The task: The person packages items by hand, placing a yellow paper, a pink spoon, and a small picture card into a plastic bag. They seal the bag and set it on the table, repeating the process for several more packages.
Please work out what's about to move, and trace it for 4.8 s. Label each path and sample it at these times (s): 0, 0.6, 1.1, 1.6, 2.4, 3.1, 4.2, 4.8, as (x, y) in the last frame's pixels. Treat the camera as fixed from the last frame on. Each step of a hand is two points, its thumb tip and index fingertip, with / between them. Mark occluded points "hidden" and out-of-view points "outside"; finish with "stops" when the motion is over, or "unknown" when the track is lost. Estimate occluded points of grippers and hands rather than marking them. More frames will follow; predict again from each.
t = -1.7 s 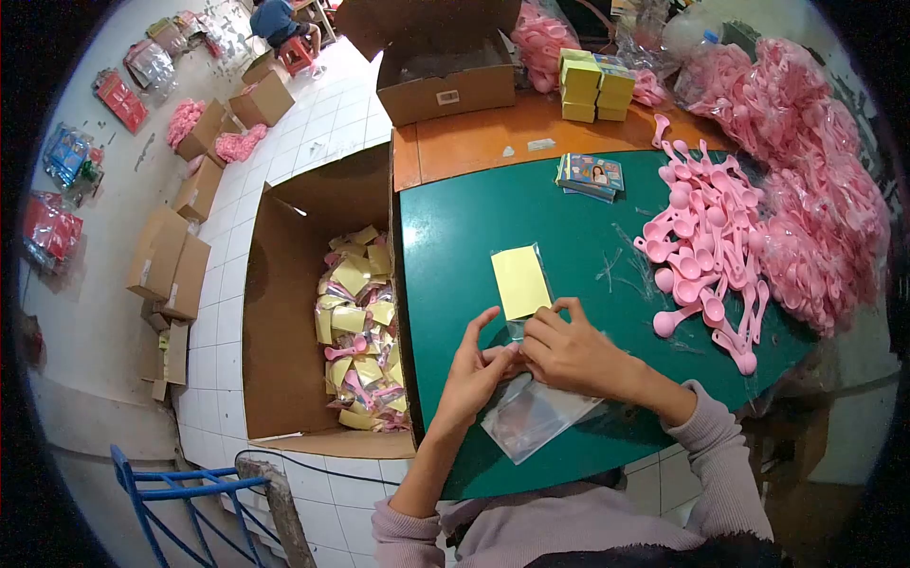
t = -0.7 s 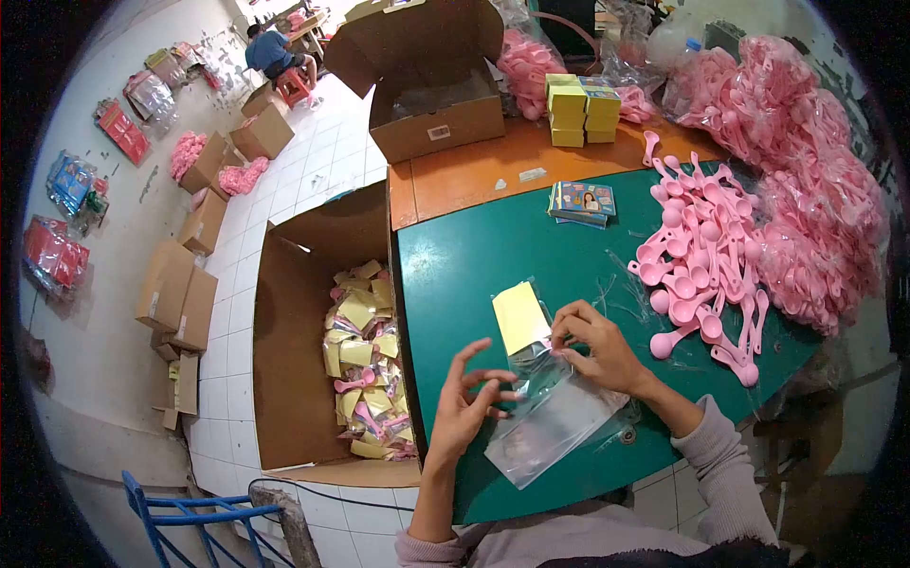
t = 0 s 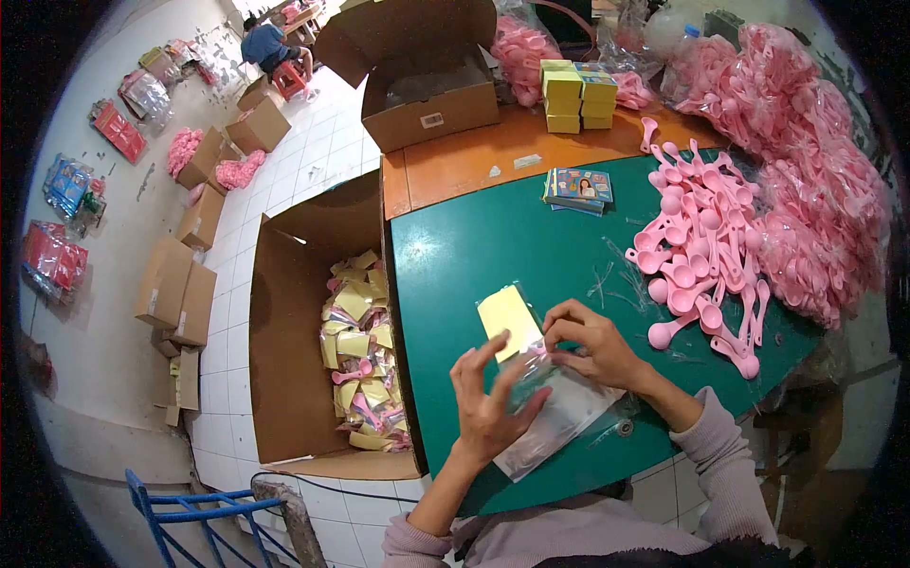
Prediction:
clear packet with yellow card and spoon: (510, 325) (506, 321) (506, 324) (470, 286) stops
clear plastic bag: hidden hidden hidden (560, 406) (546, 411) (547, 408) (531, 398) (531, 364)
pink plastic spoon: hidden hidden hidden (679, 330) (618, 367) (610, 367) (531, 401) (523, 367)
picture card with yellow back: hidden hidden hidden hidden hidden hidden (580, 201) (589, 174)
left hand: (541, 390)/(533, 367) (509, 371)/(500, 367) (501, 359)/(492, 351) (560, 388)/(550, 361) (549, 392)/(537, 376) (537, 396)/(529, 384) (524, 361)/(542, 349) (493, 357)/(521, 346)
right hand: (552, 359)/(552, 345) (544, 345)/(548, 344) (545, 340)/(541, 326) (697, 330)/(694, 313) (642, 355)/(646, 344) (640, 355)/(657, 340) (590, 355)/(562, 340) (601, 172)/(614, 166)

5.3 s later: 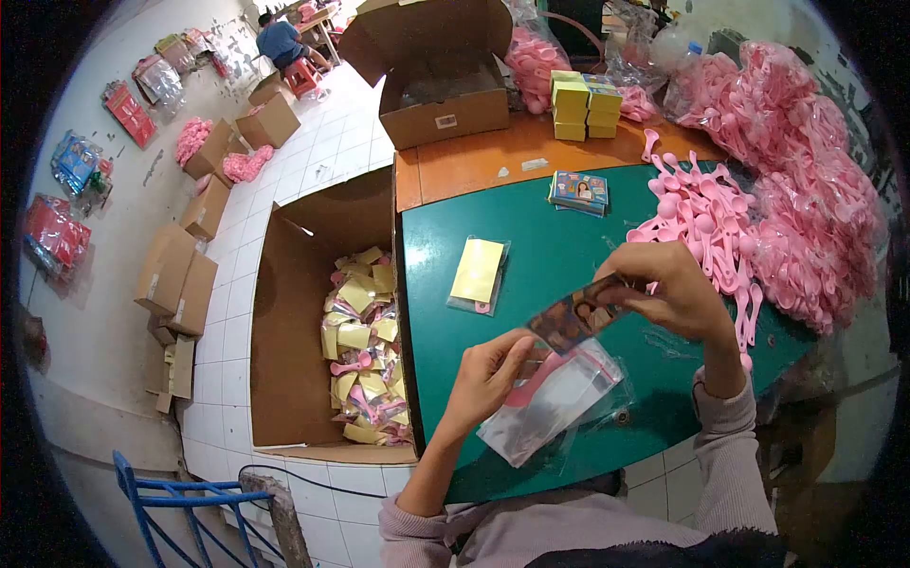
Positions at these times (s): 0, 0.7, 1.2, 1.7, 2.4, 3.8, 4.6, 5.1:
clear packet with yellow card and spoon: (476, 274) (476, 274) (476, 274) (476, 274) (476, 274) (476, 274) (476, 274) (435, 248)
clear plastic bag: (537, 369) (565, 366) (554, 329) (539, 332) (532, 292) (533, 301) (532, 308) (492, 262)
pink plastic spoon: (536, 381) (567, 380) (547, 344) (534, 347) hidden hidden hidden hidden
picture card with yellow back: (576, 317) (582, 346) (553, 318) (534, 326) (532, 283) (530, 289) (531, 303) (491, 258)
left hand: (526, 339)/(541, 341) (572, 354)/(566, 312) (524, 342)/(498, 297) (521, 338)/(509, 306) (514, 343)/(501, 312) (515, 341)/(512, 313) (519, 331)/(512, 323) (486, 294)/(473, 266)
right hand: (606, 302)/(602, 288) (582, 359)/(585, 337) (572, 323)/(581, 317) (570, 322)/(581, 325) (550, 356)/(545, 336) (564, 331)/(568, 318) (563, 320)/(566, 313) (675, 286)/(671, 276)

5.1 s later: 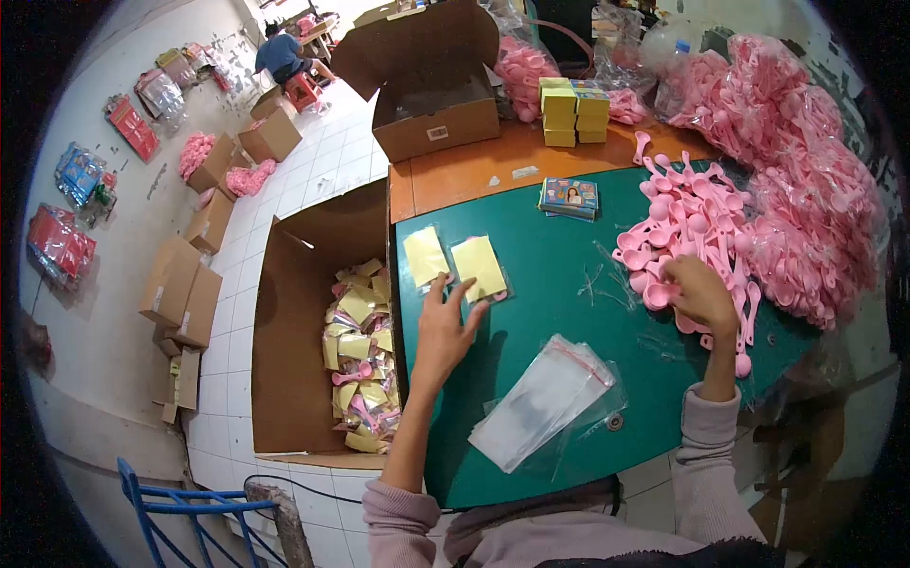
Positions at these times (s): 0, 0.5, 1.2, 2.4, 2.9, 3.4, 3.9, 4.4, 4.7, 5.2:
clear plastic bag: (481, 270) (475, 245) stops
picture card with yellow back: (479, 266) (474, 241) stops
clear plastic bag: hidden (548, 401) (528, 394) (515, 302) (508, 314) (500, 318) (521, 338) (536, 287) (538, 287) (541, 276)
pink plastic spoon: hidden (654, 229) (566, 291) (539, 268) (505, 326) (499, 329) (517, 348) (536, 302) (535, 303) hidden
picture card with yellow back: hidden hidden (569, 196) (569, 196) (571, 193) (556, 223) (557, 294) (536, 277) (533, 277) (539, 263)
left hand: (476, 302)/(463, 275) (545, 362)/(526, 344) (528, 344)/(515, 329) (519, 281)/(537, 295) (502, 274)/(525, 282) (497, 275)/(518, 281) (528, 296)/(537, 296) (512, 311)/(508, 277) (509, 304)/(503, 267) (507, 322)/(497, 300)
right hand: (667, 288)/(663, 277) (659, 252)/(656, 245) (597, 290)/(583, 272) (576, 234)/(562, 227) (585, 189)/(598, 180) (584, 209)/(580, 202) (578, 277)/(581, 265) (573, 270)/(582, 267) (564, 282)/(580, 276) (545, 338)/(536, 316)

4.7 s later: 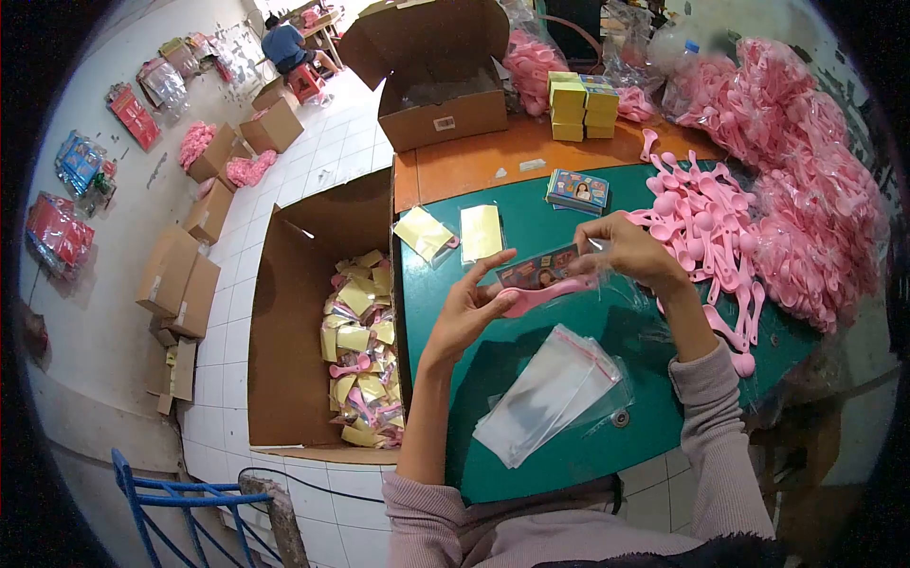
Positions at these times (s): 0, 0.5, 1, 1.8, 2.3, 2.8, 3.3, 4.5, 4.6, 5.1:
clear plastic bag: (547, 278) (551, 268) (551, 268) (543, 286) (533, 293) (540, 289) (536, 292) (458, 234) stops
picture card with yellow back: (542, 268) (548, 254) (550, 257) (542, 276) (531, 281) (537, 281) (533, 286) (457, 229) stops
clear plastic bag: hidden hidden hidden hidden hidden hidden hidden (547, 393) (545, 393) (536, 377)
pink plastic spoon: hidden hidden hidden hidden hidden hidden hidden (651, 258) (614, 274) (599, 304)
left hand: (518, 295)/(511, 258) (515, 315)/(503, 292) (519, 318)/(511, 292) (528, 317)/(523, 294) (523, 316)/(537, 310) (522, 330)/(524, 309) (531, 332)/(521, 328) (550, 351)/(543, 333) (545, 350)/(537, 338) (535, 339)/(531, 327)
right hand: (574, 274)/(590, 268) (554, 331)/(545, 309) (561, 340)/(559, 327) (542, 347)/(543, 335) (691, 200)/(693, 190) (569, 317)/(573, 306) (567, 308)/(570, 310) (672, 263)/(667, 246) (645, 268)/(640, 243) (620, 278)/(615, 256)

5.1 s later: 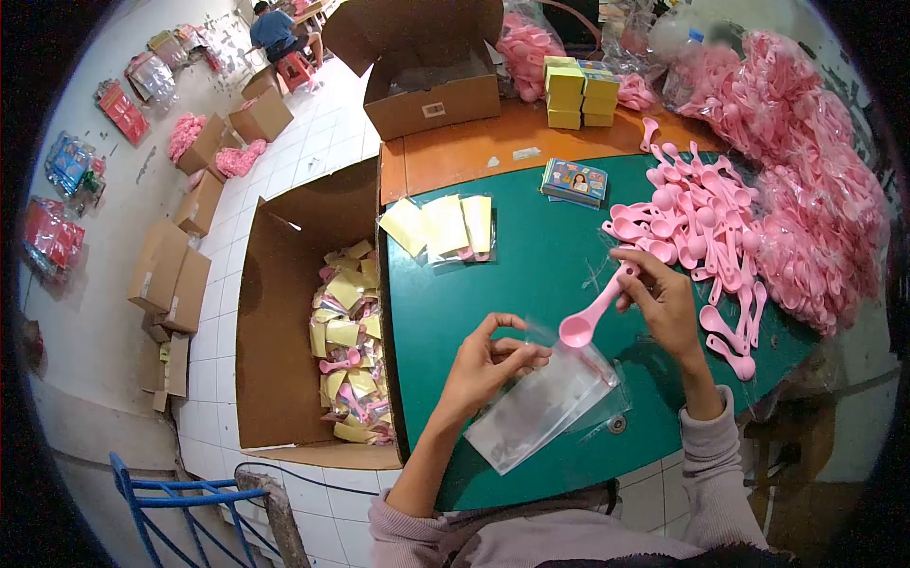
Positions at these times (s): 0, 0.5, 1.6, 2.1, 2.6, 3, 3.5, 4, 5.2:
clear plastic bag: (529, 383) (527, 381) (507, 354) (509, 366) (511, 370) (536, 368) (552, 324) (520, 345) (505, 352)
pink plastic spoon: (597, 307) (583, 318) (500, 377) (502, 379) (506, 383) (533, 384) (540, 340) hidden (517, 381)
picture card with yellow back: (576, 179) (576, 179) (577, 178) (569, 293) (573, 315) (551, 349) (550, 314) (515, 332) (504, 339)
left hand: (529, 343)/(524, 330) (535, 346)/(534, 322) (492, 310)/(519, 310) (505, 313)/(528, 317) (511, 320)/(531, 325) (543, 345)/(531, 304) (502, 349)/(496, 297) (510, 387)/(492, 351) (496, 406)/(497, 382)
right hand: (620, 279)/(616, 256) (608, 290)/(604, 266) (595, 174)/(612, 164) (595, 268)/(591, 260) (601, 289)/(599, 272) (552, 352)/(554, 327) (591, 322)/(587, 315) (555, 415)/(531, 376) (699, 216)/(704, 205)

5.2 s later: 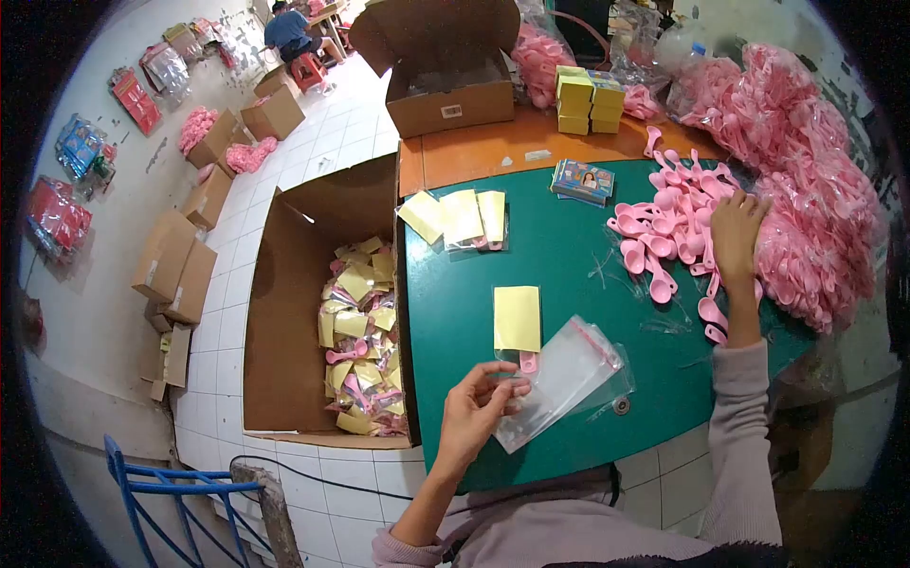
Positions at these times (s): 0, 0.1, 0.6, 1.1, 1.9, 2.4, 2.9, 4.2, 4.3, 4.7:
clear plastic bag: (518, 332) (520, 330) (526, 347) (520, 347) (515, 350) (477, 194) stops
pink plastic spoon: (528, 361) (533, 358) (544, 366) (548, 369) (547, 370) (487, 213) stops
picture card with yellow back: (518, 318) (518, 316) (521, 332) (515, 339) (510, 342) (477, 186) stops
clear plastic bag: hidden hidden hidden hidden hidden (554, 383) (557, 386) (555, 363) (558, 348) (555, 361)
pink plastic spoon: hidden hidden hidden hidden hidden (634, 225) (645, 212) (571, 336) (575, 330) (549, 372)
left hand: (508, 383)/(509, 361) (511, 377)/(518, 360) (511, 404)/(502, 372) (520, 396)/(512, 395) (516, 394)/(488, 361) (536, 335)/(529, 312) (556, 352)/(551, 342) (565, 339)/(567, 312) (559, 336)/(569, 319) (540, 352)/(562, 342)
right hand: (698, 214)/(702, 204) (644, 278)/(644, 242) (557, 387)/(558, 373) (554, 363)/(555, 364) (556, 359)/(546, 348) (647, 250)/(647, 242) (655, 234)/(650, 213) (585, 301)/(601, 289) (594, 292)/(607, 280) (699, 194)/(677, 190)

